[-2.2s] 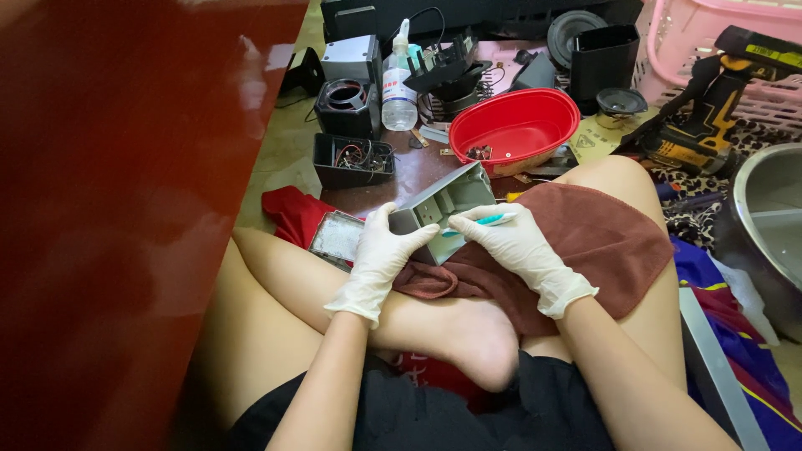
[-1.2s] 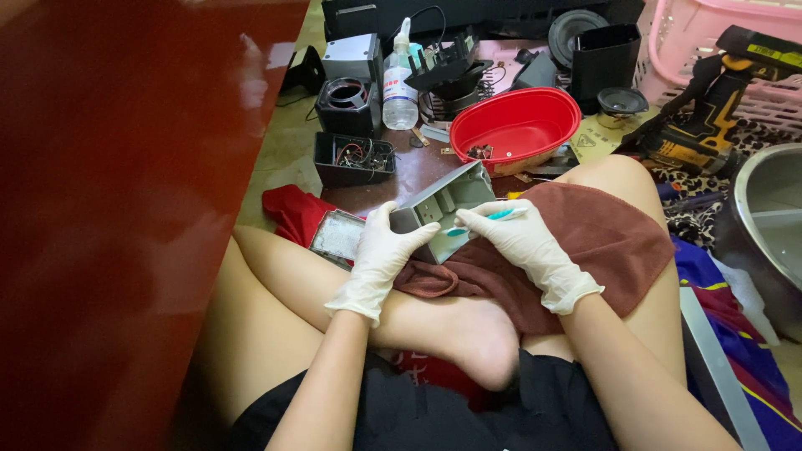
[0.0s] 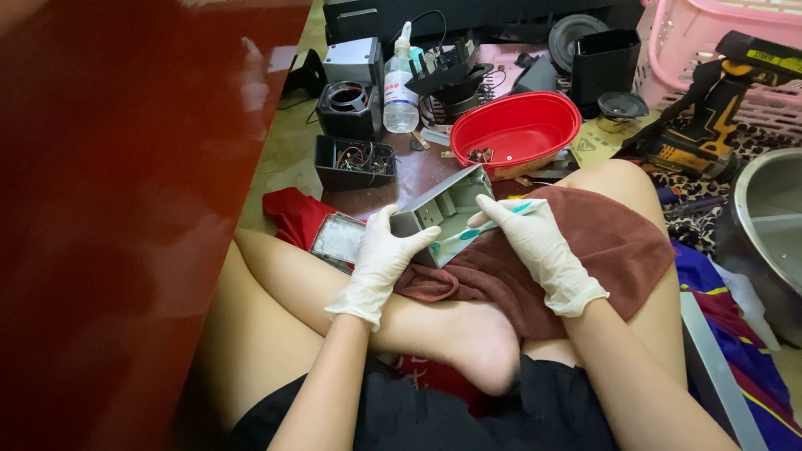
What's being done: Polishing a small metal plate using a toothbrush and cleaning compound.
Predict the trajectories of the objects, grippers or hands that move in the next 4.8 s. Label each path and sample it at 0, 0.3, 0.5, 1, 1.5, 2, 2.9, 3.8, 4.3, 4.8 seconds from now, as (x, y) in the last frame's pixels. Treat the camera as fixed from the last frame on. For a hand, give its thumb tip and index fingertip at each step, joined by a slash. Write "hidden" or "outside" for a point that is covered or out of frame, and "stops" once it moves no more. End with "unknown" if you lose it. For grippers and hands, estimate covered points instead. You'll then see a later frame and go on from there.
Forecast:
teal and white toothbrush: (486, 227) (476, 226) (479, 227) (470, 220) (467, 225) (465, 224) (464, 221) (465, 218) (470, 212) (480, 205)
right hand: (475, 200)/(474, 219) (460, 206)/(463, 226) (485, 185)/(471, 222) (462, 209)/(459, 215) (457, 212)/(454, 222) (457, 212)/(450, 219) (464, 208)/(457, 212) (457, 204)/(456, 210) (465, 195)/(461, 204) (477, 182)/(477, 197)

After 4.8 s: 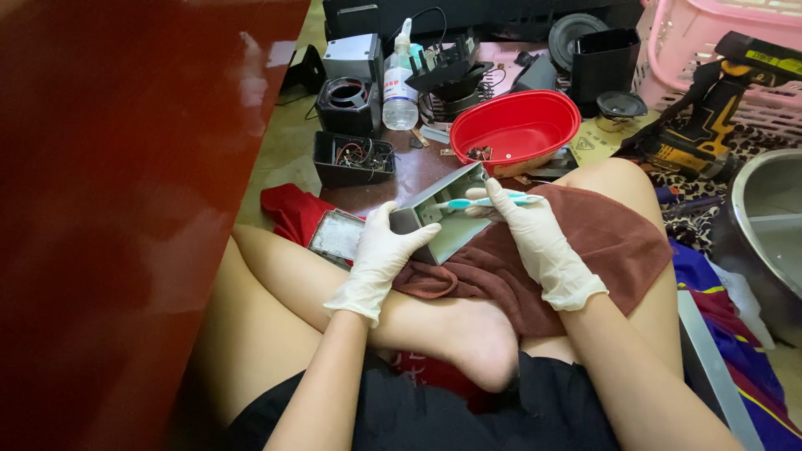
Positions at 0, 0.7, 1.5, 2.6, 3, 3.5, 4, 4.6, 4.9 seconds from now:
teal and white toothbrush: (480, 202) (475, 205) (468, 214) (476, 204) (472, 205) (489, 198) (485, 202) (472, 207) (467, 218)
right hand: (477, 179)/(476, 194) (472, 176)/(470, 197) (460, 188)/(464, 206) (481, 176)/(477, 196) (470, 182)/(467, 199) (510, 167)/(490, 189) (500, 171)/(488, 196) (474, 182)/(463, 200) (464, 195)/(460, 206)

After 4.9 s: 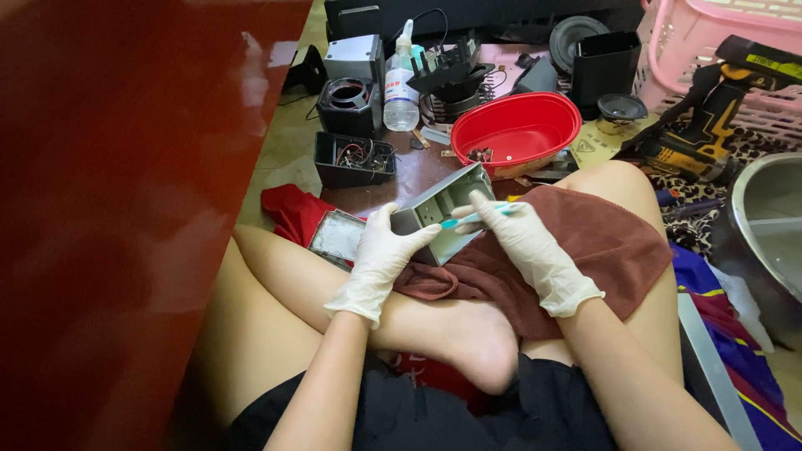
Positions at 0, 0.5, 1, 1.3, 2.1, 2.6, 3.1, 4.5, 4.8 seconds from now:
teal and white toothbrush: (469, 219) (473, 212) (487, 199) (519, 187) (499, 195) (484, 210) (486, 211) (494, 208) (495, 208)
left hand: (442, 232)/(402, 208) (441, 235)/(400, 208) (426, 215)/(393, 216) (405, 201)/(394, 217) (414, 210)/(404, 220) stops
right hand: (466, 196)/(462, 207) (474, 185)/(475, 201) (498, 176)/(484, 185) (531, 169)/(530, 172) (540, 164)/(513, 178) (512, 188)/(511, 169) (512, 189)/(513, 165) (525, 181)/(535, 153) (528, 178)/(539, 150)

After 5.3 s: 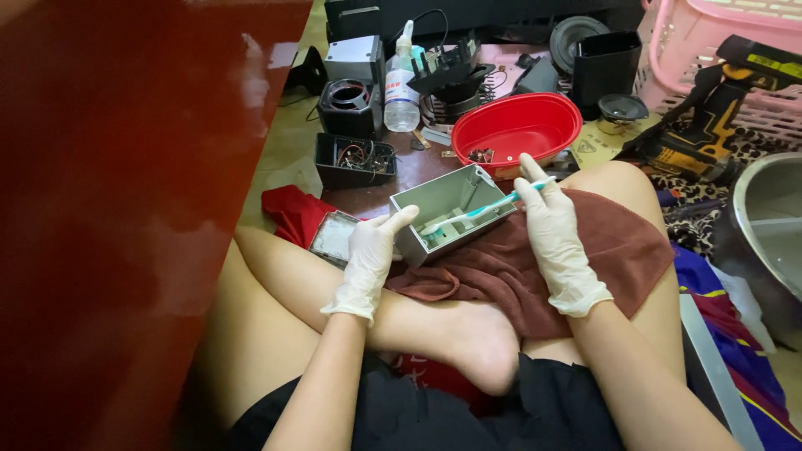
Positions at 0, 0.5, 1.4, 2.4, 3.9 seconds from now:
right hand: (517, 181)/(526, 154) (524, 182)/(529, 156) (532, 178)/(537, 154) (525, 175)/(529, 153) (535, 172)/(531, 178)

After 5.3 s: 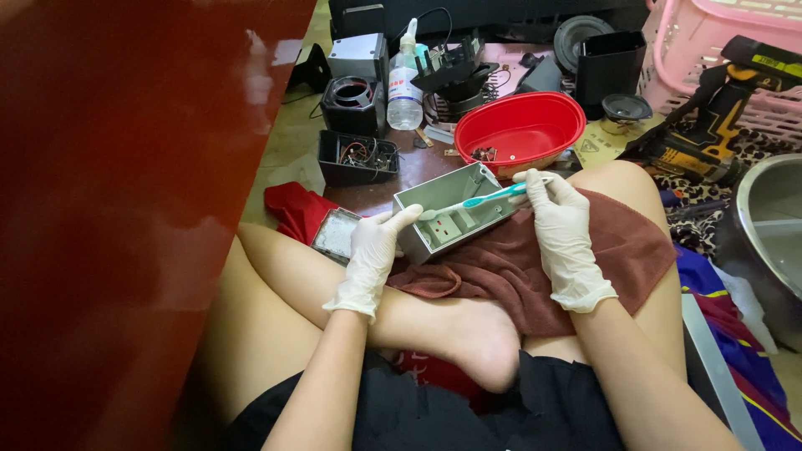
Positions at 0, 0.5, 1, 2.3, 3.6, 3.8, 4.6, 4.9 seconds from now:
teal and white toothbrush: (489, 197) (495, 197) (498, 195) (515, 186) (506, 188) (515, 177) (520, 200) (513, 193)
right hand: (530, 169)/(518, 173) (542, 168)/(529, 173) (547, 165)/(531, 173) (556, 163)/(548, 166) (525, 173)/(526, 171) (540, 168)/(537, 163) (554, 168)/(545, 177) (555, 168)/(545, 179)

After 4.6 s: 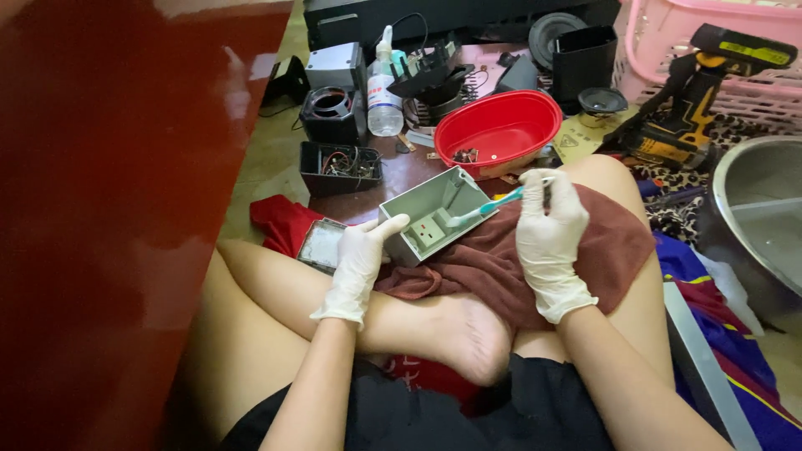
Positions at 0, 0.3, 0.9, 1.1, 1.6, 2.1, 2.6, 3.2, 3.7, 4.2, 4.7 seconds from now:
gray rectangular housing: (437, 215) (436, 217) (435, 216) (435, 215) (433, 215) (435, 216) (404, 190) (419, 203) (427, 219) stops
teal and white toothbrush: (497, 203) (492, 196) (473, 212) (469, 213) (470, 215) (477, 210) (526, 168) (523, 170) (513, 170) (513, 170) (509, 180)
left hand: (408, 220)/(395, 221) (411, 222)/(397, 220) (405, 217)/(395, 219) (411, 220)/(397, 220) (411, 222)/(397, 219) (412, 222)/(398, 219) (365, 195)/(361, 209) (390, 214)/(374, 218) (421, 235)/(391, 224) (425, 249)/(376, 208) (420, 244)/(380, 209)
right hand: (529, 170)/(520, 179) (531, 170)/(522, 181) (489, 187)/(491, 189) (481, 189)/(486, 192) (484, 188)/(488, 191) (500, 180)/(498, 191) (593, 161)/(572, 162) (592, 161)/(570, 165) (587, 159)/(564, 162) (585, 163)/(564, 162) (581, 168)/(561, 170)

